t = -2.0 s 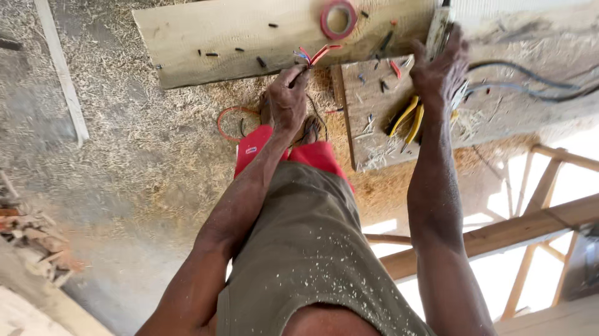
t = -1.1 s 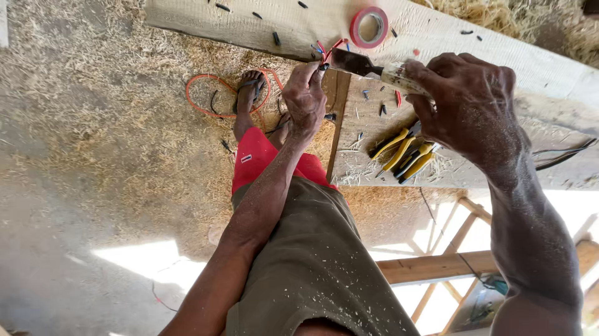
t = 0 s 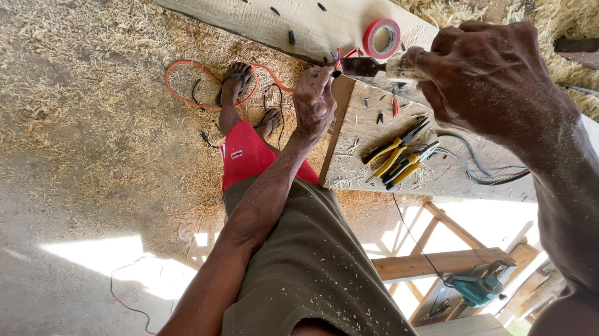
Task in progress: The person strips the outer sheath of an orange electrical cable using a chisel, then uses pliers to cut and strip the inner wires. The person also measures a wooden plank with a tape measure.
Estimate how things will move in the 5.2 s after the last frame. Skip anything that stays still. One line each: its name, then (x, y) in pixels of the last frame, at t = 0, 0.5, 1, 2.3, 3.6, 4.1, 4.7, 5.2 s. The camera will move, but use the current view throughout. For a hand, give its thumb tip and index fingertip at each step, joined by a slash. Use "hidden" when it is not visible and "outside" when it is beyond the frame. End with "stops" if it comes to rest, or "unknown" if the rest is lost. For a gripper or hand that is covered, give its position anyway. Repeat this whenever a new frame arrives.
orange electrical cable: (337, 67) (336, 64) (330, 61) (326, 104) (372, 148) (382, 136) (401, 196) (434, 180)
chisel with pale handle: (388, 69) (379, 58) (340, 56) (457, 109) (510, 138) stops
left hand: (329, 76)/(332, 67) (329, 75)/(331, 65) (326, 72)/(330, 62) (321, 110)/(317, 116) (388, 141)/(386, 142) (382, 139)/(388, 135) (421, 162)/(421, 150) (411, 178)/(416, 173)
right hand: (434, 73)/(433, 67) (428, 58)/(429, 47) (367, 59)/(390, 70) (438, 98)/(439, 108) (394, 160)/(397, 155) (366, 142)/(362, 133) (432, 191)/(425, 180) (437, 194)/(447, 188)

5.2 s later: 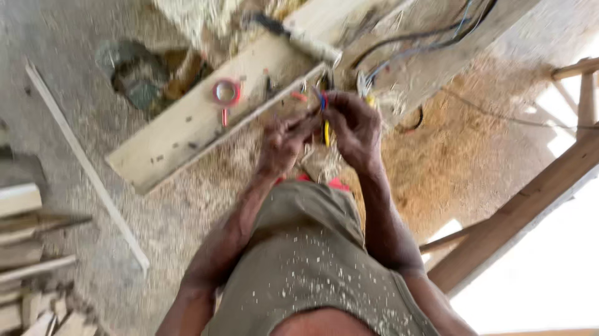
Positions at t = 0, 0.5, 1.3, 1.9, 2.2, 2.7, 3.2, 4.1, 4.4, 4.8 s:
orange electrical cable: (321, 105) (296, 112) (244, 121) (205, 139) (203, 141) (205, 143) (207, 142) (204, 143) (195, 148) (191, 149)
chisel with pale handle: (299, 41) (299, 41) (299, 41) (299, 41) (264, 31) (176, 106) (147, 112) (115, 137) (120, 144) (170, 131)
left hand: (312, 122)/(318, 114) (292, 121)/(297, 118) (242, 127)/(249, 121) (203, 141)/(212, 141) (201, 144)/(211, 147) (204, 148)/(210, 149) (206, 148)/(211, 149) (203, 150)/(209, 150) (193, 153)/(200, 153) (188, 152)/(195, 153)
right hand: (326, 112)/(323, 102) (307, 103)/(307, 102) (258, 113)/(256, 112) (299, 37)/(297, 19) (315, 54)/(321, 42) (251, 92)/(240, 80) (226, 92)/(209, 79) (184, 107)/(188, 100) (188, 118)/(196, 114) (228, 111)/(224, 98)

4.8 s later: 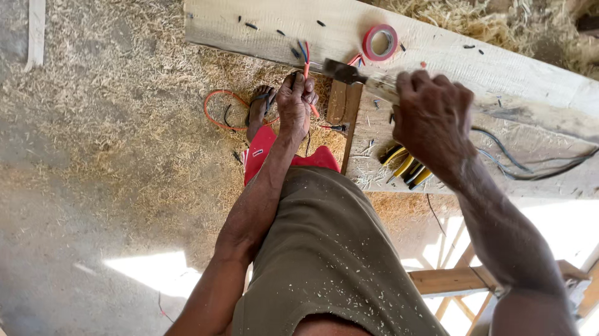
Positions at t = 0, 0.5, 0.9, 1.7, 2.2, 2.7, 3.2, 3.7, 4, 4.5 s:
orange electrical cable: (306, 70) (308, 71) (307, 71) (311, 85) (338, 115) (398, 155) (384, 149) (394, 150) (397, 150) (412, 166)
chisel with pale handle: (371, 84) (363, 77) (359, 70) (435, 65) (478, 61) (496, 124) stops
yellow-handled combination pliers: (419, 174) (419, 174) (419, 174) (419, 174) (419, 174) (419, 174) (419, 174) (419, 174) (419, 174) (432, 161)
left hand: (300, 70)/(305, 76) (301, 70)/(307, 76) (300, 73)/(307, 78) (305, 84)/(311, 82) (335, 118)/(342, 116) (403, 159)/(406, 152) (402, 121)/(396, 118) (399, 149)/(395, 148) (403, 154)/(396, 153) (422, 174)/(422, 168)
right hand: (396, 98)/(406, 87) (395, 98)/(400, 75) (392, 83)/(396, 67) (350, 73)/(366, 77) (466, 88)/(483, 77) (438, 143)/(438, 133) (407, 150)/(402, 149) (406, 147)/(400, 144) (432, 170)/(446, 176) (417, 172)/(429, 172)

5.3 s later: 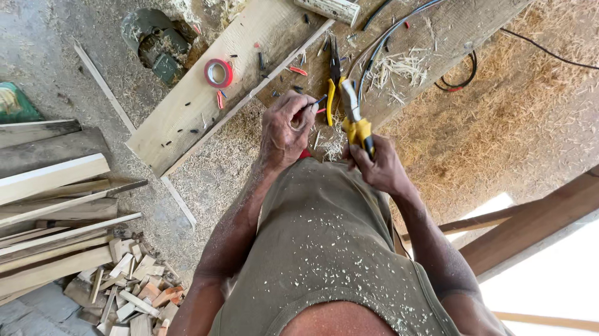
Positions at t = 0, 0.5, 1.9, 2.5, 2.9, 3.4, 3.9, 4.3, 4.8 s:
orange electrical cable: (309, 109) (307, 107) (311, 120) (299, 142) (305, 134) (306, 132) (314, 130) (317, 138) (316, 130)
yellow-handled combination pliers: (356, 121) (341, 122) (339, 123) (411, 111) (388, 38) stops
left hand: (314, 105)/(314, 104) (317, 102)/(314, 101) (321, 114)/(318, 120) (301, 136)/(306, 135) (305, 125)/(309, 130) (305, 139)/(313, 137) (313, 128)/(313, 133) (313, 131)/(314, 127) (309, 126)/(314, 125)
right hand: (358, 148)/(347, 144) (346, 144)/(340, 114) (345, 136)/(338, 104) (388, 108)/(380, 116) (358, 92)/(357, 82) (328, 142)/(315, 128) (327, 131)/(332, 121) (326, 129)/(326, 139) (332, 142)/(331, 135)

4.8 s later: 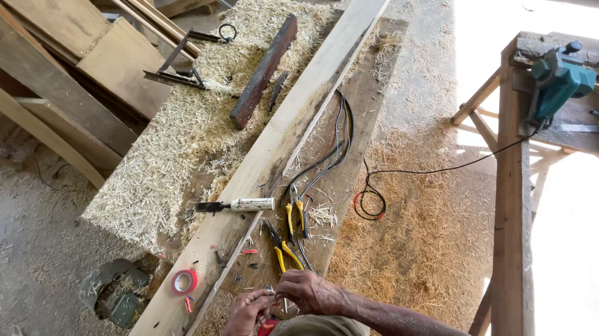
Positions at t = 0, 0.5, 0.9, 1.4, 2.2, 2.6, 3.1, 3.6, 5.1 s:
orange electrical cable: (273, 297) (273, 290) (273, 283) (272, 287) (271, 292) (274, 289) (270, 291) (275, 284) (257, 287)
left hand: (270, 298)/(274, 296) (265, 289)/(266, 279) (274, 285)/(280, 275) (274, 295)/(276, 283) (240, 278)/(250, 285) (269, 281)/(273, 275) (257, 273)/(268, 281) (272, 286)/(276, 285) (258, 281)/(262, 282)
right hand: (285, 297)/(282, 292) (299, 268)/(282, 259) (282, 268)/(279, 267) (290, 265)/(281, 271) (283, 273)/(280, 275) (286, 267)/(283, 268) (280, 274)/(279, 274) (281, 276)/(278, 276) (280, 284)/(290, 246)

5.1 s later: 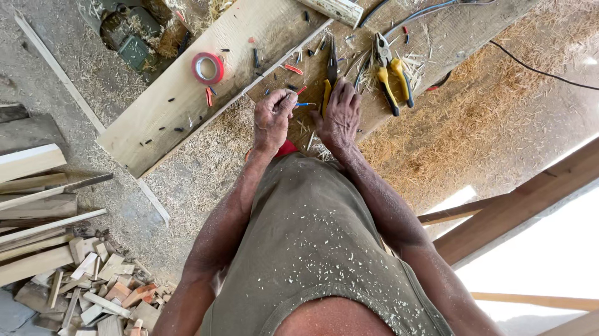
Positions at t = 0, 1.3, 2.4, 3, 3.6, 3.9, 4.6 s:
orange electrical cable: (292, 101) (311, 112) (313, 111) (310, 106) (314, 115) (311, 128) (305, 137)
yellow-handled needle-nose pliers: (331, 79) (335, 124) (332, 119) (355, 81) stops
left hand: (296, 95)/(299, 97) (312, 106)/(316, 106) (306, 114)/(311, 118) (312, 101)/(312, 100) (309, 108)/(319, 104) (313, 118)/(322, 112) (306, 120)/(307, 108)
right hand: (314, 107)/(347, 71) (336, 148)/(328, 135) (330, 134)/(330, 106) (330, 100)/(328, 85) (337, 96)/(334, 101) (321, 102)/(311, 104) (320, 119)/(319, 119)

